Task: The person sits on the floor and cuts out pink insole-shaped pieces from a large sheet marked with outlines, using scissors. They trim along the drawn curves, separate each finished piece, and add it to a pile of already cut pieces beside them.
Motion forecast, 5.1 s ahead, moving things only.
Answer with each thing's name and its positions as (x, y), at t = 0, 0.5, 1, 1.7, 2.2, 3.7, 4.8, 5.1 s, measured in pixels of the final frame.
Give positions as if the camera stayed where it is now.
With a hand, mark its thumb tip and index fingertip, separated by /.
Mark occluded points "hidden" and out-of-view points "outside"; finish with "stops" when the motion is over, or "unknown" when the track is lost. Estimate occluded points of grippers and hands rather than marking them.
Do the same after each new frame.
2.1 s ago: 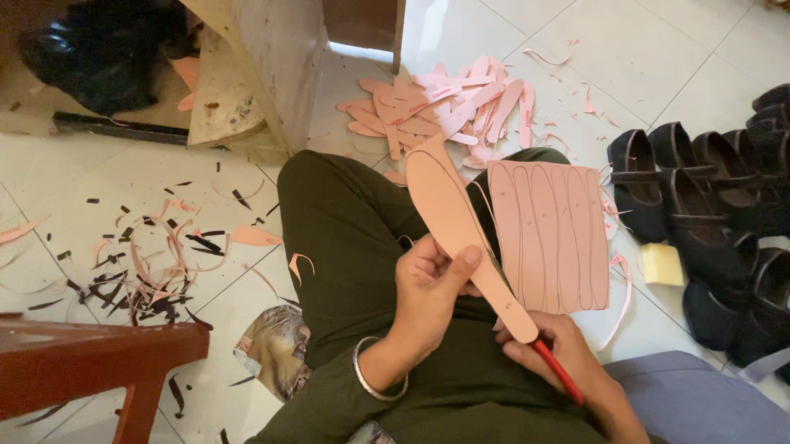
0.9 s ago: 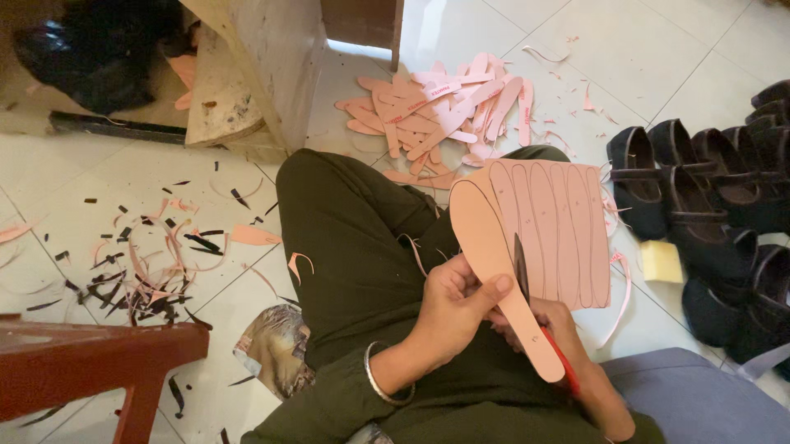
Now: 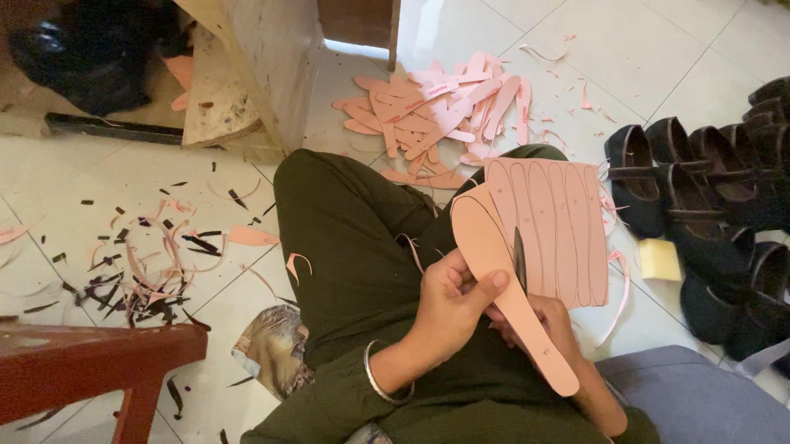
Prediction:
pink insole-shaped piece: (506, 291) (507, 303) (502, 303) (509, 318) (506, 315) (511, 323) (511, 330) (509, 330)
red-handled scissors: (525, 291) (528, 311) (521, 307) (524, 306) (520, 299) (527, 289) stops
left hand: (500, 274)/(500, 270) (500, 269)/(502, 268) (494, 267)/(496, 266) (501, 267)/(505, 265) (495, 254)/(497, 249) (506, 265)/(502, 272) (512, 273)/(510, 272) (511, 275)/(507, 274)
right hand: (504, 324)/(498, 319) (501, 315)/(494, 315) (498, 320)/(493, 321) (503, 311)/(500, 314) (498, 308)/(494, 304) (504, 297)/(498, 295) (513, 295)/(502, 290) (512, 294)/(509, 297)

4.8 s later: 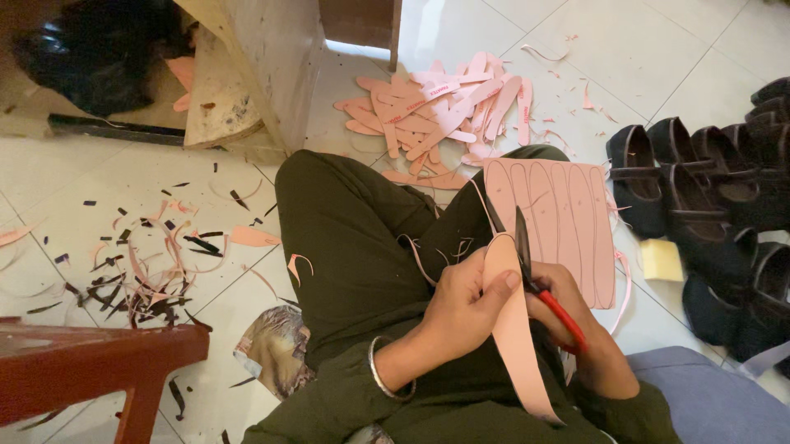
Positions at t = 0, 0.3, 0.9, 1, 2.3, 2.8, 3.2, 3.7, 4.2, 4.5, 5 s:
pink insole-shaped piece: (512, 331) (511, 331) (512, 335) (512, 336) (508, 355) (475, 242) (474, 244) (468, 241) (476, 235) (481, 231) (492, 280)
red-handled scissors: (533, 286) (531, 285) (546, 282) (551, 282) (587, 280) (584, 248) (540, 259) (532, 280) (541, 275) (541, 274) (614, 238)
left hand: (513, 274)/(512, 272) (512, 276)/(508, 274) (517, 283)/(516, 277) (519, 285)/(516, 278) (522, 306)/(511, 305) (446, 209)/(459, 203) (460, 221)/(466, 206) (460, 222)/(476, 212) (431, 196)/(444, 182) (486, 261)/(499, 248) (448, 298)/(464, 298)
right hand: (515, 296)/(504, 290) (513, 295)/(510, 298) (533, 302)/(537, 309) (536, 302)/(540, 308) (586, 309)/(612, 304) (560, 284)/(545, 272) (516, 276)/(513, 283) (504, 299)/(501, 302) (508, 293)/(503, 302) (510, 291)/(502, 296) (570, 256)/(563, 252)

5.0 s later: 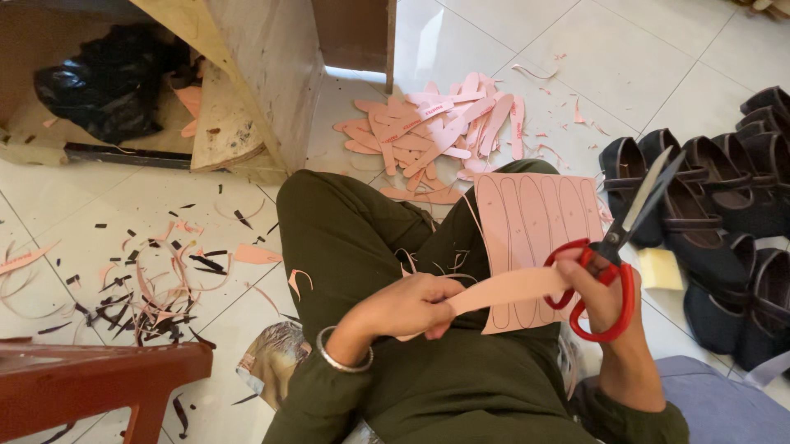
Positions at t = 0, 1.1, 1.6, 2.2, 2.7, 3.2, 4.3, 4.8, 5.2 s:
pink insole-shaped piece: (491, 292) (409, 253) (404, 264) (404, 260) (407, 251) (410, 243) (430, 239) (444, 244) (445, 243)
red-handled scissors: (610, 248) (532, 310) (524, 318) (526, 321) (535, 334) stops
left hand: (448, 311)/(463, 311) (497, 279)/(497, 250) (498, 283)/(493, 254) (498, 287)/(497, 277) (498, 295)/(499, 290) (495, 296)/(496, 288) (500, 308)/(505, 305) (505, 320)/(509, 317) (505, 323)/(507, 317)
right hand: (568, 266)/(561, 263) (538, 346)/(508, 313) (532, 350)/(496, 325) (543, 352)/(509, 346) (553, 359)/(522, 361) (547, 359)/(526, 366) (541, 358)/(528, 364) (547, 362)/(511, 351) (540, 358)/(524, 363)

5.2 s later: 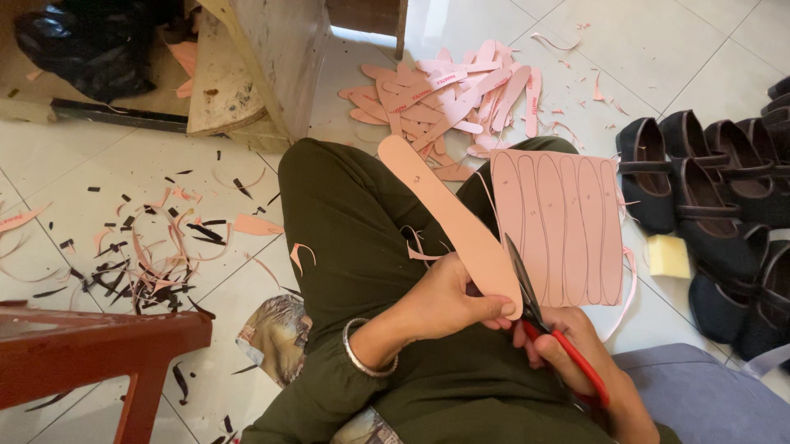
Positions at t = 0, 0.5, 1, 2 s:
pink insole-shaped piece: (453, 222) (453, 221) (470, 229) (477, 242)
left hand: (510, 306)/(512, 300) (509, 311)/(512, 303) (513, 314)/(516, 311) (503, 266)/(502, 251)

